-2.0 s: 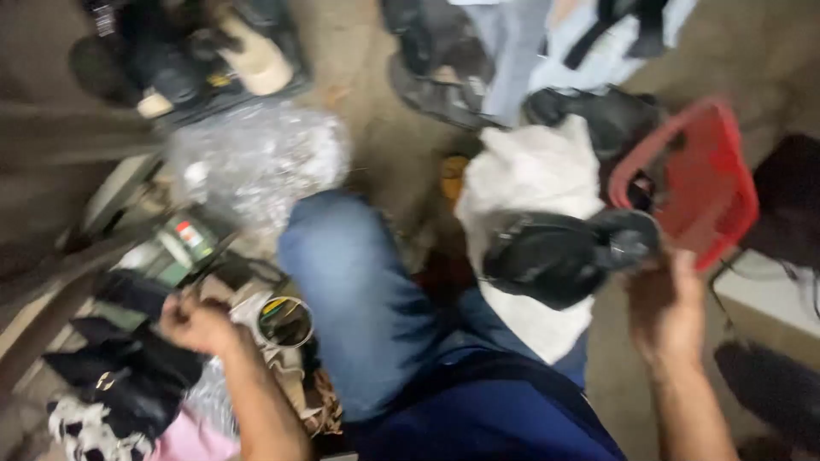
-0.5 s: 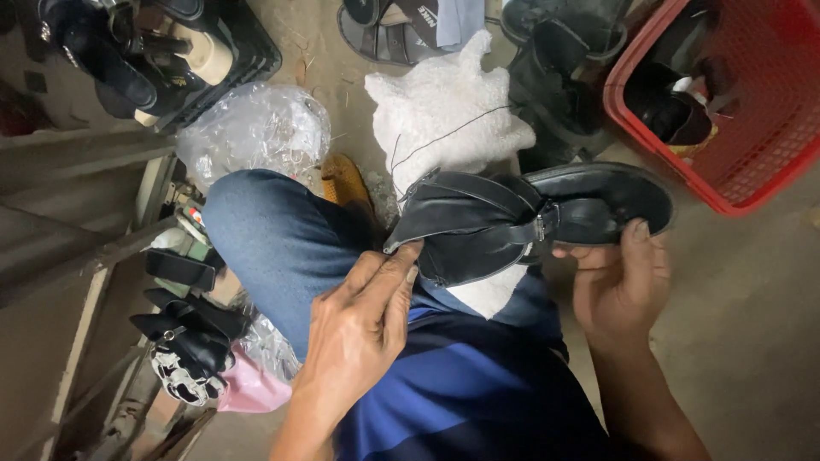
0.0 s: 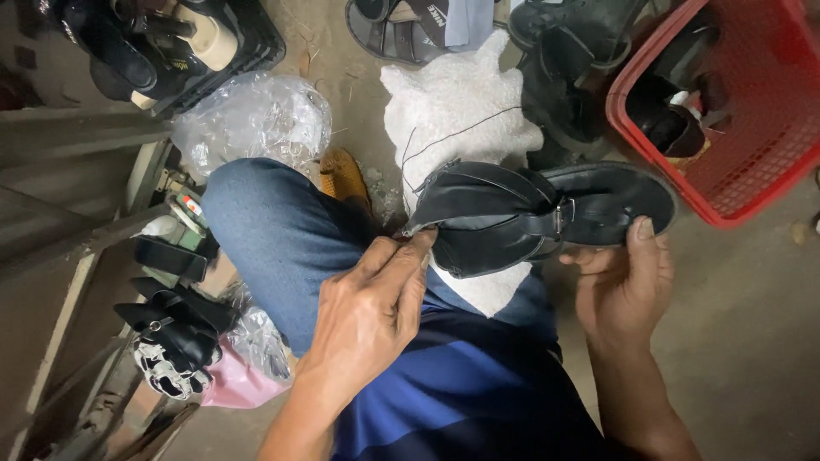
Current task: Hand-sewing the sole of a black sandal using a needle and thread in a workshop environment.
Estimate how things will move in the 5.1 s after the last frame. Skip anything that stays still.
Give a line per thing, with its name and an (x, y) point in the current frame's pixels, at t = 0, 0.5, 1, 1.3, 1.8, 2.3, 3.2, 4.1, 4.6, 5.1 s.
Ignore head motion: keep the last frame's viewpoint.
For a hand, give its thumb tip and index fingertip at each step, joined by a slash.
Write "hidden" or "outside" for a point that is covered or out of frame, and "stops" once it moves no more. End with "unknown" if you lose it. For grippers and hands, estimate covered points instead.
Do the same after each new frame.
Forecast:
black sandal: (538, 215) (542, 216) (452, 284) (409, 287) (426, 257) (422, 254) (410, 250) (351, 309) (321, 319) (364, 236)
black thread: (451, 133) (451, 133) (451, 133) (451, 133) (451, 133) (451, 133) (451, 133) (451, 133) (381, 249) (463, 194)
left hand: (417, 266)/(432, 231) (416, 262)/(430, 229) (376, 267)/(362, 291) (374, 266)/(385, 248) (398, 262)/(397, 262) (398, 268)/(393, 268) (359, 231)/(356, 239) (328, 289)/(326, 298) (311, 303)/(319, 297) (353, 251)/(350, 204)
right hand: (641, 226)/(626, 206) (630, 246)/(601, 235) (477, 269)/(463, 231) (455, 286)/(429, 247) (457, 256)/(463, 222) (458, 242)/(471, 208) (443, 262)/(454, 219) (425, 377)/(363, 321) (414, 249)/(395, 240) (494, 182)/(467, 166)

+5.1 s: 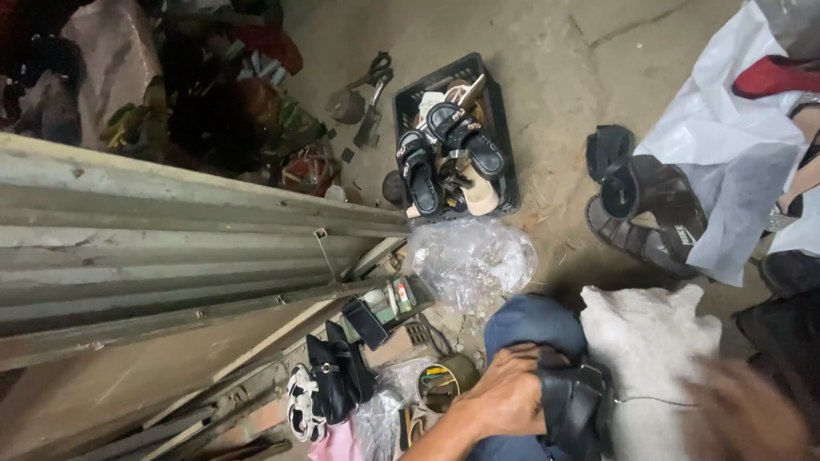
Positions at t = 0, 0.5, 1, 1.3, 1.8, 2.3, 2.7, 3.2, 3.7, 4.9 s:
black sandal: (577, 412) (581, 416) (591, 417) (599, 407) (614, 418) (593, 430) (564, 423) (567, 425) (562, 421) (565, 407)
left hand: (562, 421)/(570, 375) (571, 418)/(592, 389) (556, 418)/(564, 401) (566, 410)/(552, 418) (573, 386)/(568, 392) (561, 384)/(556, 374) (525, 367)/(529, 373) (507, 376)/(520, 372) (521, 372)/(510, 386) (505, 407)/(460, 389)
right hand: (708, 412)/(680, 380) (638, 435)/(641, 375) outside/(707, 431) (636, 422)/(629, 391) unknown

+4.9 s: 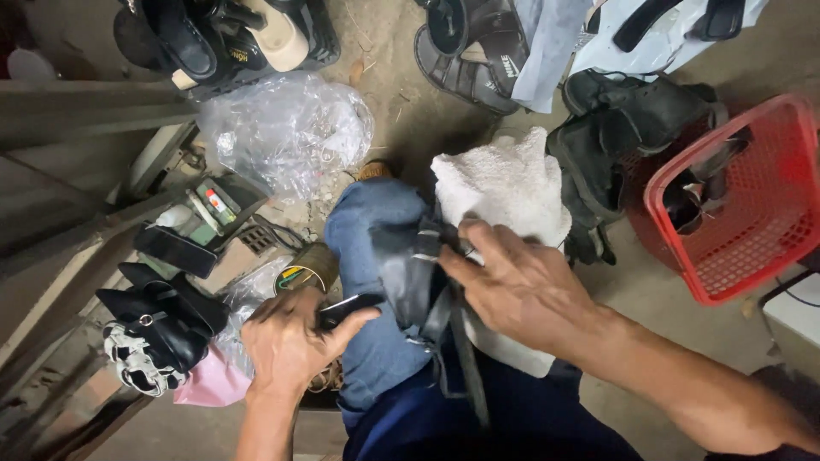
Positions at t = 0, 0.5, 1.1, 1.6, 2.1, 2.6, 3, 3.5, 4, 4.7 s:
black sandal: (433, 297) (425, 302) (429, 304) (449, 308) (527, 304) (555, 332) (563, 332) (564, 308) (561, 296) (563, 291)
sewing awl needle: (346, 305) (326, 317) (331, 313) (348, 314) (401, 333) (476, 359) (479, 322) (430, 265) (433, 265) (437, 265)
left hand: (373, 314)/(318, 311) (354, 325)/(302, 319) (357, 304)/(331, 333) (368, 316)/(367, 332) (422, 319)/(416, 332) (483, 336)/(477, 335) (475, 297)/(467, 289) (446, 264)/(461, 243) (455, 269)/(461, 239) (461, 262)/(465, 257)
right hand: (470, 280)/(440, 253) (482, 286)/(451, 254) (531, 298)/(514, 309) (480, 454)/(480, 313) (580, 321)/(567, 285) (614, 330)/(604, 318) (627, 326)/(634, 350) (642, 308)/(648, 328) (639, 300)/(632, 295) (645, 303)/(638, 291)

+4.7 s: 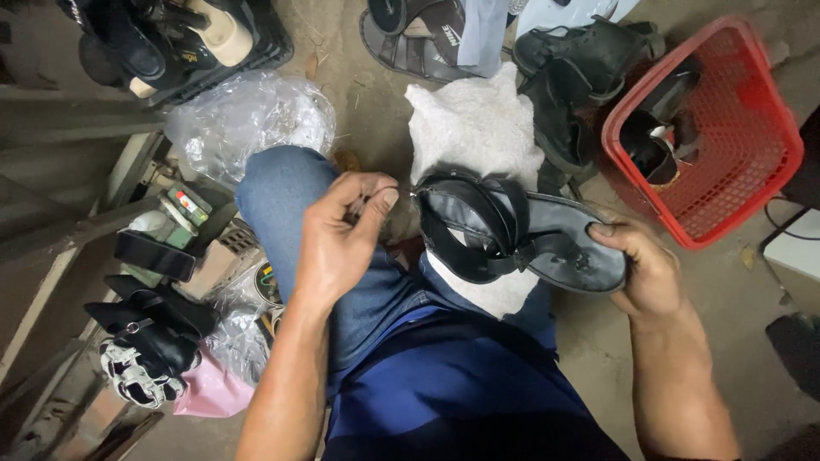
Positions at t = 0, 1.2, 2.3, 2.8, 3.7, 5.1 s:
black sandal: (519, 233) (520, 230) (375, 249) (375, 249) (435, 258) (476, 248)
sewing awl needle: (372, 202) (394, 207) (250, 304) (325, 301) (434, 297) hidden
black thread: hidden hidden (425, 208) (481, 180) (453, 196) (453, 196)
left hand: (394, 196)/(399, 192) (413, 201)/(415, 205) (223, 286)/(236, 282) (276, 250)/(286, 251) (414, 278)/(428, 231) (441, 251)/(440, 249)
right hand: (603, 235)/(596, 224) (611, 226)/(585, 204) (448, 303)/(458, 224) (717, 86)/(727, 149) (492, 259)/(482, 211) (517, 201)/(521, 176)

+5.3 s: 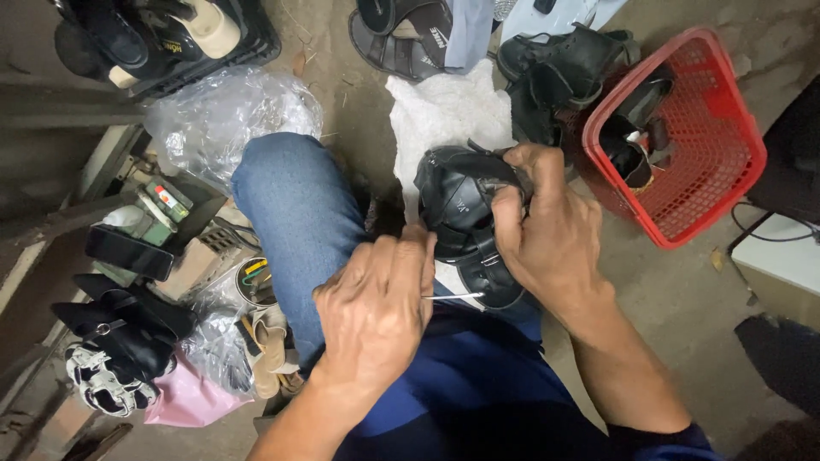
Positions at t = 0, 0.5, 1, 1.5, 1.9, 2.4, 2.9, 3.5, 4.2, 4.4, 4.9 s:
black sandal: (474, 224) (482, 226) (452, 229) (374, 256) (370, 276) (387, 246) (414, 225) (431, 231) (448, 253) (465, 250) (486, 249)
black thread: (445, 176) (445, 176) (445, 176) (445, 176) (444, 184) (444, 192) (488, 189) stops
left hand: (433, 237)/(419, 240) (464, 268)/(463, 271) (423, 220)/(416, 238) (378, 239)/(374, 248) (378, 233)/(379, 256) (388, 218)/(394, 233) (399, 212)/(395, 228) (361, 224)/(363, 227) (375, 225)/(365, 202) (373, 237)/(347, 203) (379, 269)/(377, 225)
right hand: (513, 188)/(518, 159) (503, 203)/(520, 190) (457, 246)/(478, 199) (390, 338)/(400, 265) (409, 236)/(402, 204) (473, 214)/(452, 210) (468, 242)/(499, 263) (494, 285)/(488, 250) (530, 285)/(519, 261) (534, 284)/(523, 261) (555, 276)/(548, 251)

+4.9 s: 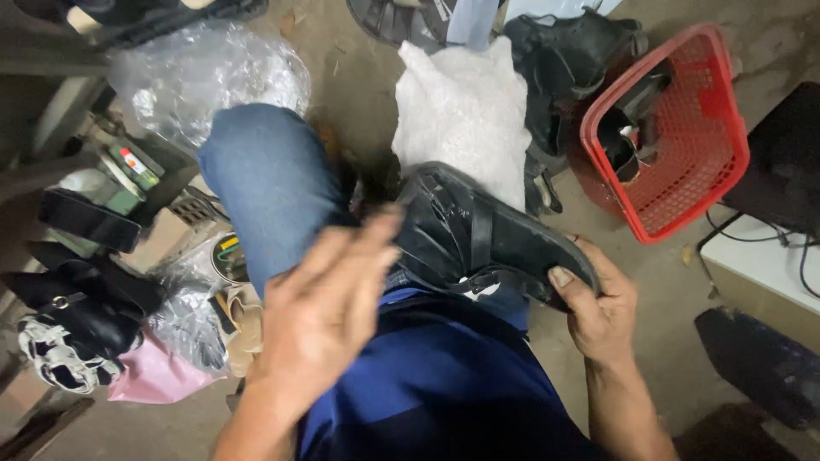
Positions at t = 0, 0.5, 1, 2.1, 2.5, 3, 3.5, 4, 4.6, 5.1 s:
black sandal: (489, 241) (501, 235) (519, 238) (513, 229) (515, 237) (401, 284) (406, 260) (392, 252) (400, 254) (358, 264)
sewing awl needle: hidden hidden (487, 201) (459, 205) (452, 202) hidden hidden hidden hidden hidden
black thread: (500, 178) (500, 178) (500, 178) (500, 178) (500, 178) (500, 178) (500, 178) (440, 186) (446, 187) (438, 185)
left hand: (385, 258)/(385, 212) (406, 265)/(431, 234) (447, 247)/(468, 219) (435, 256)/(447, 220) (431, 241)/(439, 214) (336, 244)/(349, 219) (342, 228)/(361, 198) (343, 210)/(367, 181) (340, 202)/(373, 176) (313, 205)/(332, 190)
right hand: (555, 271)/(549, 245) (573, 253)/(565, 232) (568, 253)/(567, 235) (580, 234)/(572, 222) (500, 274)/(495, 261) (432, 278)/(418, 219) (430, 266)/(425, 186) (416, 226)/(408, 181) (424, 232)/(410, 186) (385, 236)/(371, 190)

